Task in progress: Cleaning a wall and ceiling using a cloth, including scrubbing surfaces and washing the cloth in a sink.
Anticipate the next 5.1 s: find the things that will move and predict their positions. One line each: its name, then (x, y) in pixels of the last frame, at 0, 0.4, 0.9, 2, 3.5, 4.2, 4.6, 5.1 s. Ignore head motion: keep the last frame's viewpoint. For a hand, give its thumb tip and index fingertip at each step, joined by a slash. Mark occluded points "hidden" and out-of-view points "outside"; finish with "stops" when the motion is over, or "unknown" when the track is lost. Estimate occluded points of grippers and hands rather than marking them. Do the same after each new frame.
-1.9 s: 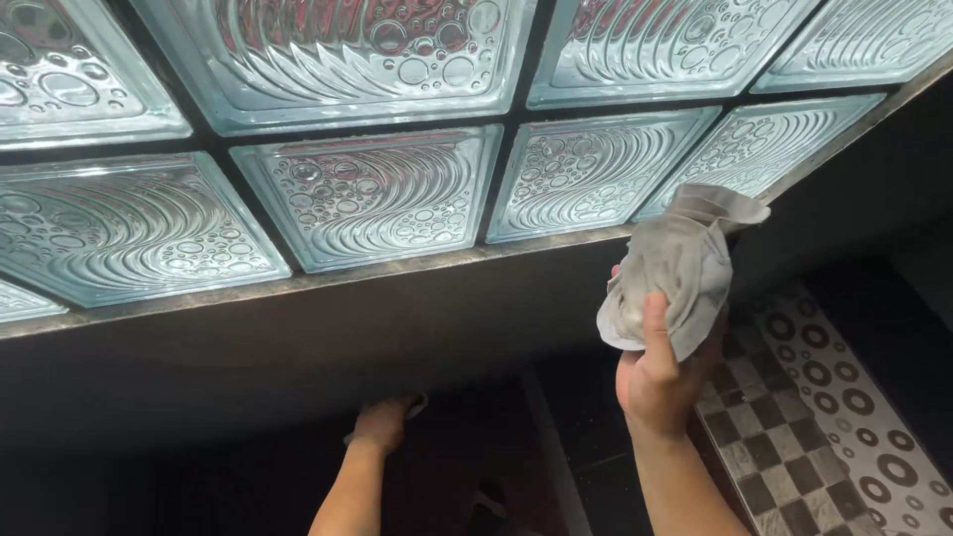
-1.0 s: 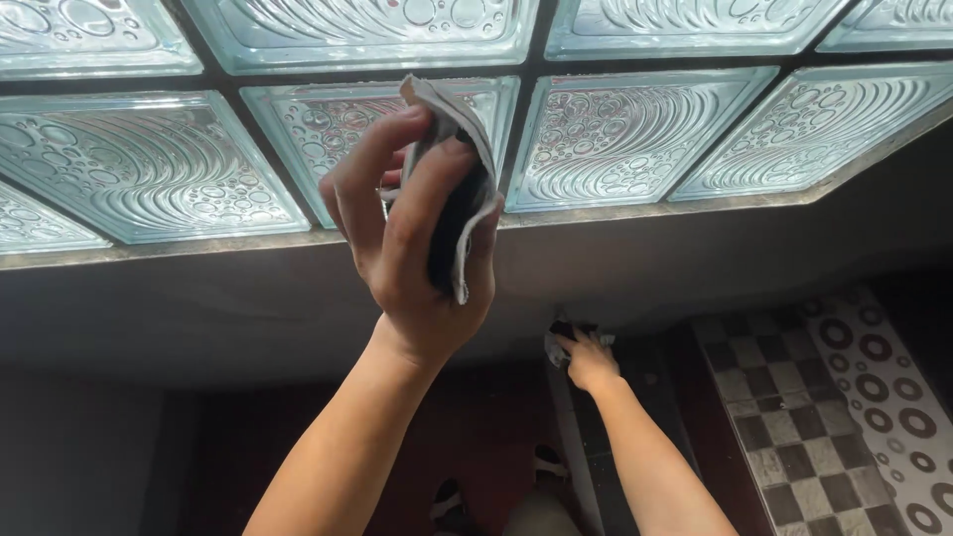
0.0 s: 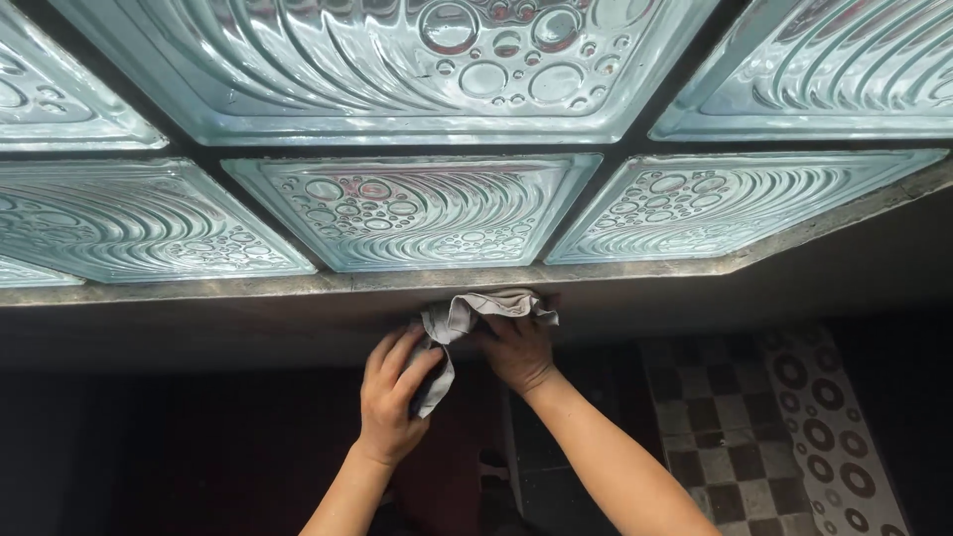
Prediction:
dark gray cleaning cloth: (433, 375) (497, 313) (489, 365) (594, 319) (507, 431) outside outside hidden
light gray cleaning cloth: (491, 313) (569, 346) (786, 340) (736, 381) outside outside hidden hidden
left hand: (430, 371)/(447, 346) (550, 321)/(527, 332) (506, 388)/(508, 369) (594, 344)/(639, 326) (522, 426)/(522, 432) outside outside unknown
right hand: (473, 331)/(473, 334) (562, 381)/(566, 373) (762, 366)/(772, 334) (741, 391)/(737, 374) outside outside unknown

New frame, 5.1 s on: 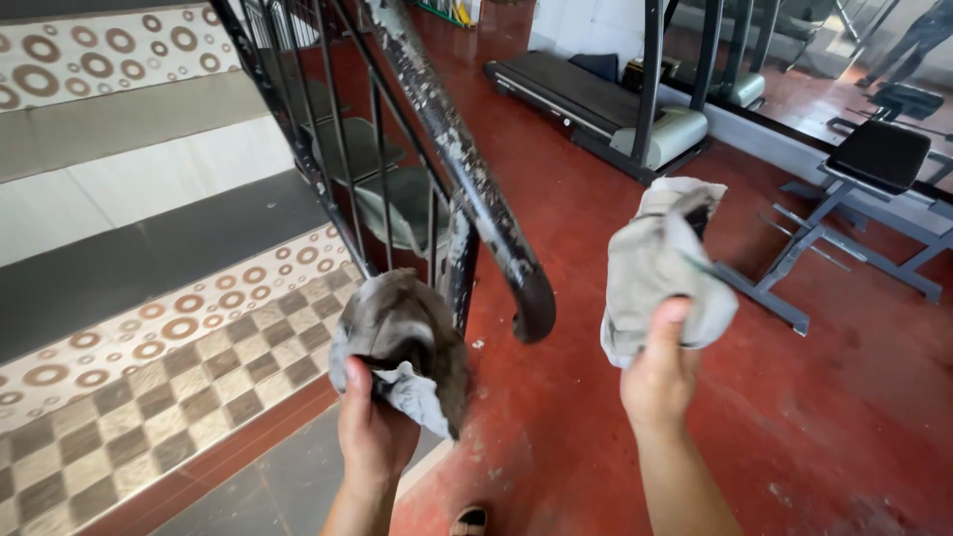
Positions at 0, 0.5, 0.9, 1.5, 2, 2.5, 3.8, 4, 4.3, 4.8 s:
dark gray cleaning cloth: (399, 351) (482, 164) (435, 117) (514, 291) (553, 360) (453, 47) (435, 250) (454, 263) (491, 279) (499, 490)
light gray cleaning cloth: (664, 275) (558, 310) (605, 302) (607, 191) (428, 115) (539, 306) (460, 205) (478, 227) (508, 255) (496, 440)
left hand: (358, 367)/(389, 329) (505, 197)/(502, 143) (460, 155)/(465, 121) (537, 321)/(540, 289) (564, 380)/(567, 363) (499, 72)/(473, 37) (465, 258)/(447, 227) (483, 279)/(468, 243) (514, 296)/(513, 275) (521, 495)/(476, 460)
right hand: (666, 312)/(656, 258) (570, 339)/(551, 320) (630, 287)/(596, 293) (622, 223)/(588, 191) (441, 180)/(415, 167) (544, 361)/(529, 344) (464, 231)/(444, 215) (485, 251)/(467, 237) (521, 284)/(504, 266) (505, 412)/(477, 428)

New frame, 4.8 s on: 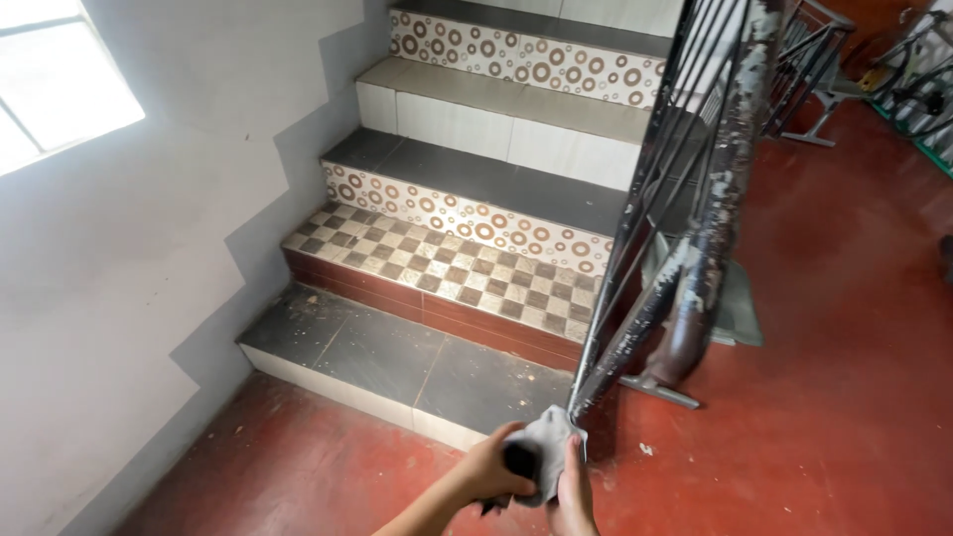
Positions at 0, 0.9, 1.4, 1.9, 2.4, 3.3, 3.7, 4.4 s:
dark gray cleaning cloth: (515, 465) (369, 304) (446, 304) (519, 426) outside outside hidden hidden
light gray cleaning cloth: (552, 450) (447, 285) (512, 309) (572, 503) outside hidden hidden hidden
left hand: (523, 484)/(525, 434) (323, 291)/(383, 288) (433, 295)/(456, 302) (507, 411)/(532, 430) outside outside unknown
right hand: (578, 437)/(551, 430) (481, 263)/(452, 260) (545, 290)/(523, 286) (629, 519)/(611, 484) outside unknown

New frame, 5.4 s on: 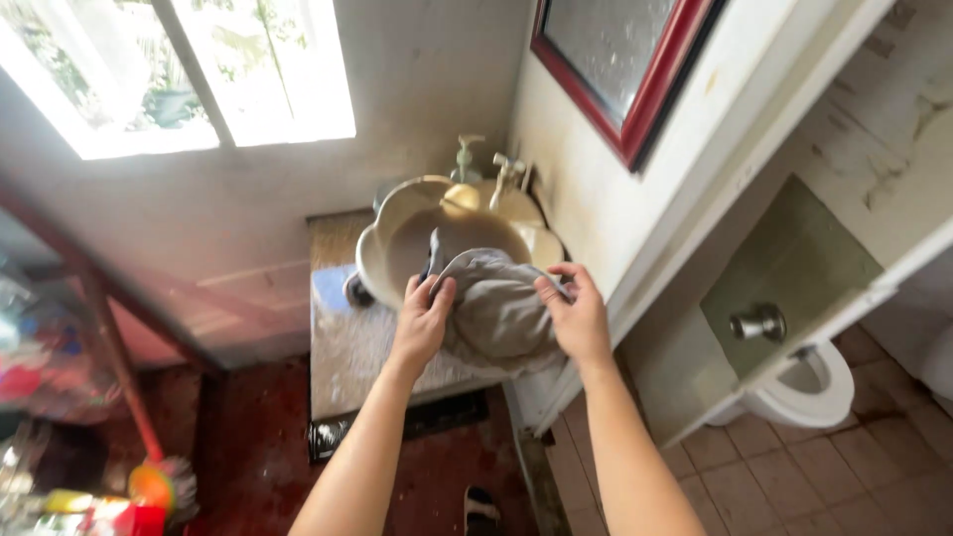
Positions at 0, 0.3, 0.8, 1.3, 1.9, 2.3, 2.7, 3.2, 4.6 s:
light gray cleaning cloth: (499, 313) (462, 260) (449, 245) (461, 218) (476, 210) (474, 231) (462, 233) (479, 192) (479, 214)
left hand: (452, 282)/(453, 297) (455, 257)/(441, 265) (443, 264)/(433, 249) (461, 207)/(456, 217) (488, 177)/(478, 202) (464, 208)/(465, 231) (458, 249)/(443, 248) (487, 186)/(485, 197) (489, 225)/(481, 210)
right hand: (532, 279)/(544, 270) (480, 265)/(482, 239) (457, 281)/(459, 263) (478, 192)/(480, 221) (495, 200)/(480, 210) (468, 212)/(479, 233) (474, 252)/(483, 244) (500, 173)/(469, 197) (502, 180)/(466, 216)

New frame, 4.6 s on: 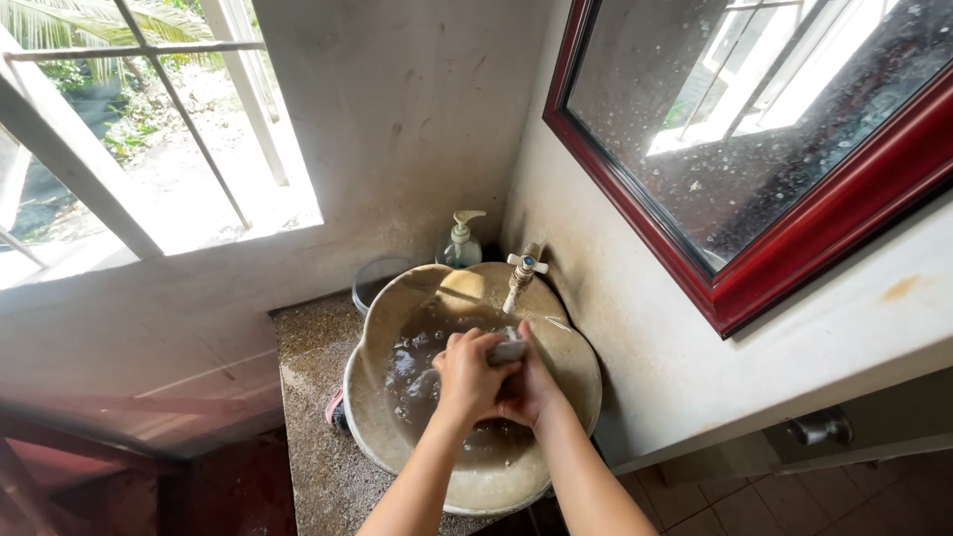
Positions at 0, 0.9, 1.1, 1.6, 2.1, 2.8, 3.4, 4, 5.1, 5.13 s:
light gray cleaning cloth: (503, 354) (511, 333) (508, 349) (619, 476) outside hidden hidden hidden hidden hidden
left hand: (517, 371)/(505, 349) (503, 317)/(504, 332) (500, 332)/(509, 350) (641, 431)/(621, 408) outside unknown
right hand: (531, 315)/(483, 349) (510, 324)/(511, 330) (509, 340)/(513, 345) (609, 486)/(648, 466) outside unknown

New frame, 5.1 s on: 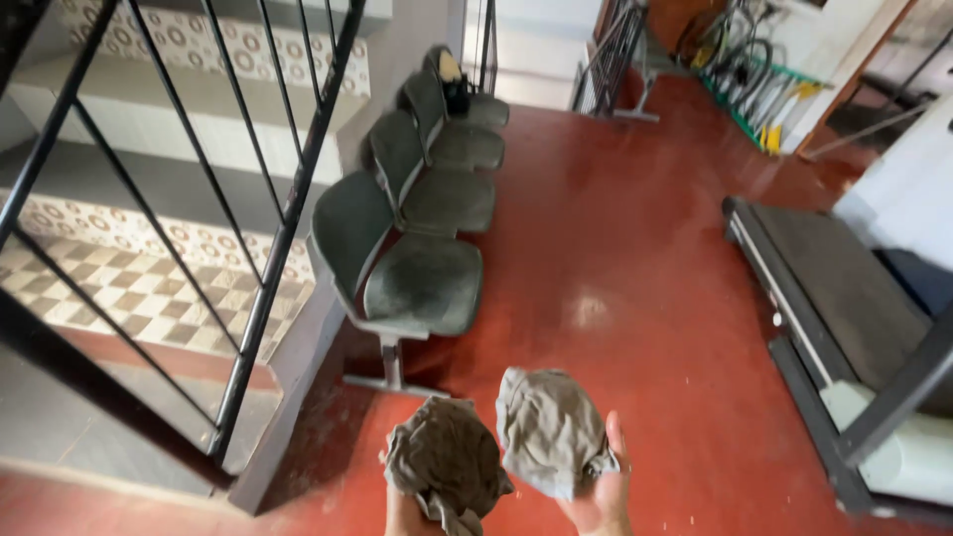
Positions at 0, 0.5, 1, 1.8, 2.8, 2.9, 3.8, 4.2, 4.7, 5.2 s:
dark gray cleaning cloth: (445, 462) (352, 472) outside outside outside outside outside outside outside outside
light gray cleaning cloth: hidden (464, 411) outside outside outside outside outside outside outside outside
left hand: (392, 439)/(458, 410) (288, 495)/(360, 442) outside outside outside outside outside outside outside outside

